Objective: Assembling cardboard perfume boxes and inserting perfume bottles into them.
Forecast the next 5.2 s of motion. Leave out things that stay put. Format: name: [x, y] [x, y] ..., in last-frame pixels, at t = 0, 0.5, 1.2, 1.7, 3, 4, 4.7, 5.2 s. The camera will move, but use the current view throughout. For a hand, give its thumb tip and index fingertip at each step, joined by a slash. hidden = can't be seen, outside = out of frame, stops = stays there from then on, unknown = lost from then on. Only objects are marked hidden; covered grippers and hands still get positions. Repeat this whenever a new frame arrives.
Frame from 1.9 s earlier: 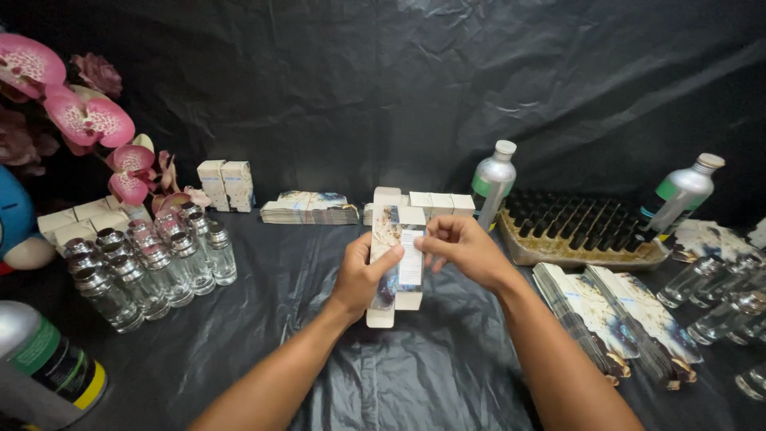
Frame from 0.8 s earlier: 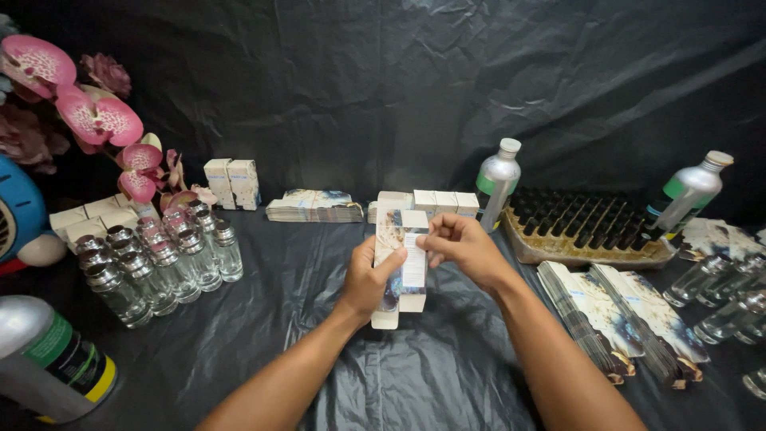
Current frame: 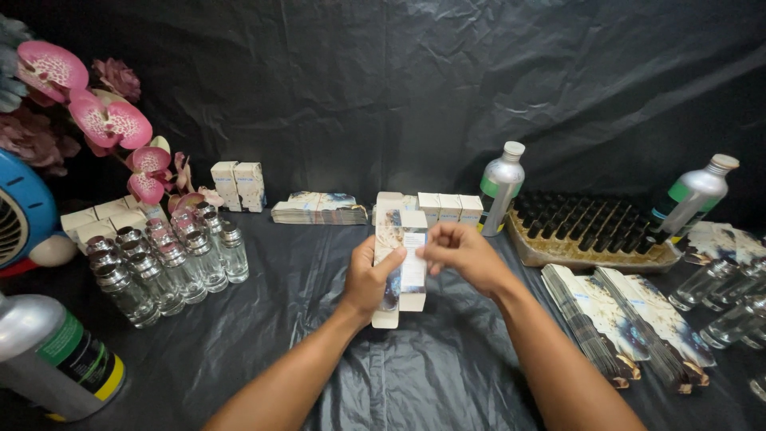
left hand: [412, 244]/[402, 249] [303, 219]/[366, 220] [417, 269]/[408, 253] [402, 242]/[396, 248] [403, 244]/[396, 249] [404, 241]/[399, 231] [426, 272]/[402, 230] [425, 280]/[400, 234]
right hand: [417, 252]/[422, 249] [429, 256]/[429, 229] [431, 226]/[430, 227] [407, 284]/[412, 279] [410, 279]/[414, 279] [416, 257]/[414, 254] [430, 181]/[421, 197] [412, 214]/[412, 211]

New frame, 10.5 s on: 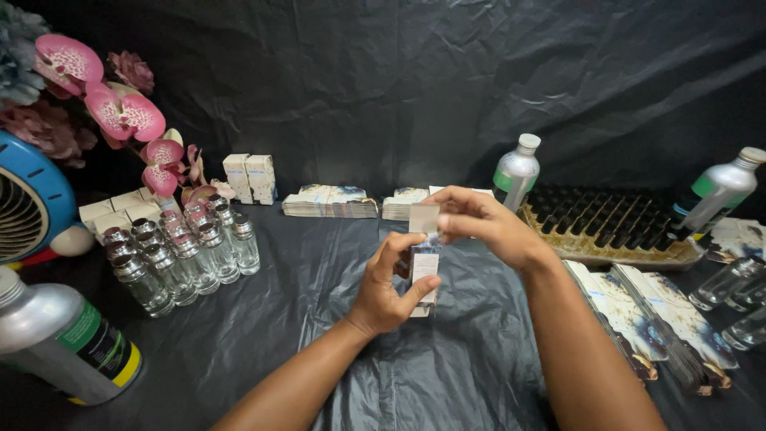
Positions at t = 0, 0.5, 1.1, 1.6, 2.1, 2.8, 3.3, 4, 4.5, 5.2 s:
printed cardboard perfume box: [424, 269] [420, 270] [416, 266] [414, 249] [435, 248] [520, 264] [546, 266] [462, 264] [415, 272] [413, 268]
small black-capped perfume bottle: hidden hidden hidden hidden hidden hidden hidden [492, 214] [418, 252] hidden
left hand: [438, 280]/[423, 238] [433, 269]/[408, 229] [428, 262]/[408, 228] [408, 247]/[379, 220] [436, 287]/[427, 244] [522, 290]/[507, 259] [553, 291]/[537, 249] [466, 279]/[458, 243] [422, 284]/[414, 248] [415, 280]/[395, 231]
right hand: [435, 221]/[421, 209] [419, 233]/[420, 228] [420, 240]/[420, 229] [435, 253]/[432, 202] [440, 261]/[435, 198] [603, 234]/[603, 226] [612, 245]/[606, 235] [509, 206]/[510, 187] [417, 249]/[417, 239] [427, 219]/[426, 217]

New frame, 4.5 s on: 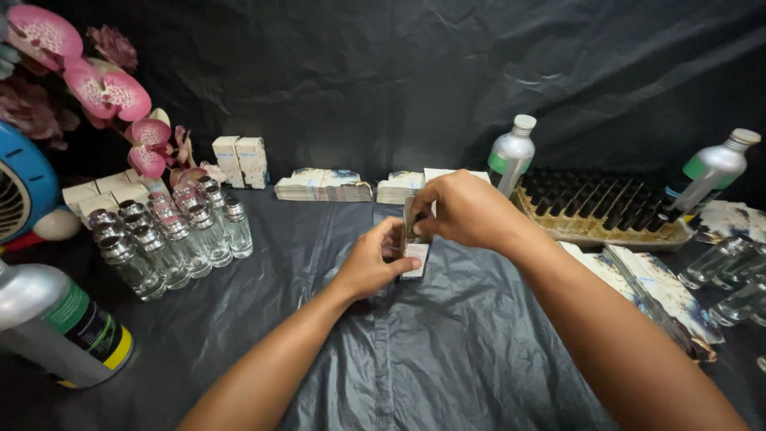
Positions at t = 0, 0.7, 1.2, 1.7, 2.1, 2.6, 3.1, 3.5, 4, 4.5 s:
left hand: [421, 265]/[413, 230] [414, 262]/[394, 212] [416, 262]/[399, 218] [416, 262]/[405, 220] [415, 262]/[421, 230] stops
right hand: [417, 229]/[417, 220] [427, 199]/[426, 198] [428, 218]/[433, 202] [420, 226]/[416, 203] [430, 210]/[424, 184] [400, 209]/[399, 206] [413, 207]/[405, 199] stops

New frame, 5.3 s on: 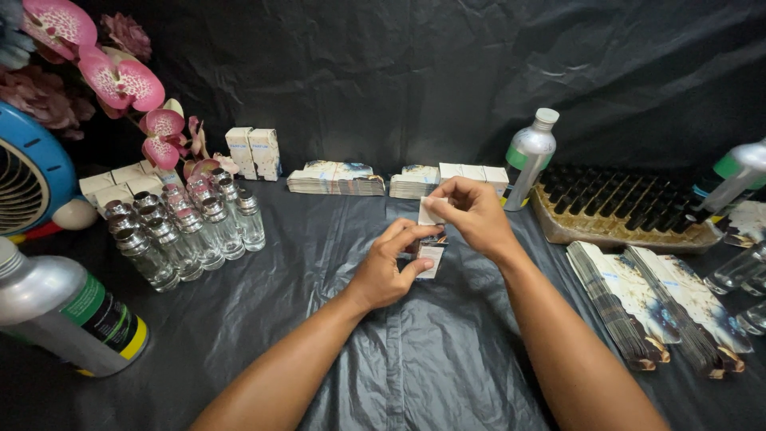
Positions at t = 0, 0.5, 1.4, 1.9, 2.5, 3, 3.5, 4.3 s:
printed cardboard perfume box: [429, 251] [428, 252] [428, 253] [429, 252] [428, 250] [427, 246] [430, 247] [423, 185]
left hand: [434, 259]/[441, 227] [434, 259]/[441, 227] [435, 260]/[442, 230] [435, 260]/[433, 224] [433, 260]/[418, 228] [427, 252]/[414, 221] [439, 264]/[417, 221] [425, 193]/[423, 161]
right hand: [425, 201]/[424, 195] [426, 199]/[425, 195] [424, 202]/[426, 197] [433, 221]/[431, 208] [435, 239]/[439, 232] [441, 255]/[426, 238] [444, 252]/[439, 227] [481, 211]/[462, 170]

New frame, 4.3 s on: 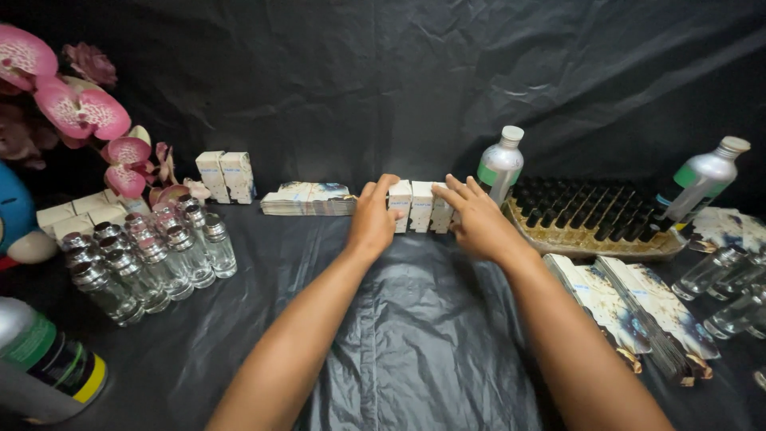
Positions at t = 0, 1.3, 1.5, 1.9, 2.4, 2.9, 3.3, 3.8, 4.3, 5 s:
printed cardboard perfume box: [596, 299] [596, 299] [596, 299] [596, 299] [571, 278] [575, 279] [576, 279] [572, 254] [484, 253] [421, 249]
left hand: [401, 214]/[398, 182] [406, 214]/[395, 180] [418, 207]/[409, 189] [532, 240]/[523, 230] [567, 291]/[570, 289] [566, 292]/[569, 293] [575, 289]/[570, 290] [571, 247]/[563, 261] [489, 232]/[490, 222] [444, 236]/[433, 233]
right hand: [456, 230]/[435, 190] [468, 224]/[445, 179] [494, 216]/[482, 200] [578, 261]/[571, 251] [587, 310]/[603, 303] [595, 302]/[601, 311] [607, 296]/[613, 304] [590, 295]/[590, 295] [508, 257]/[500, 218] [432, 250]/[447, 195]

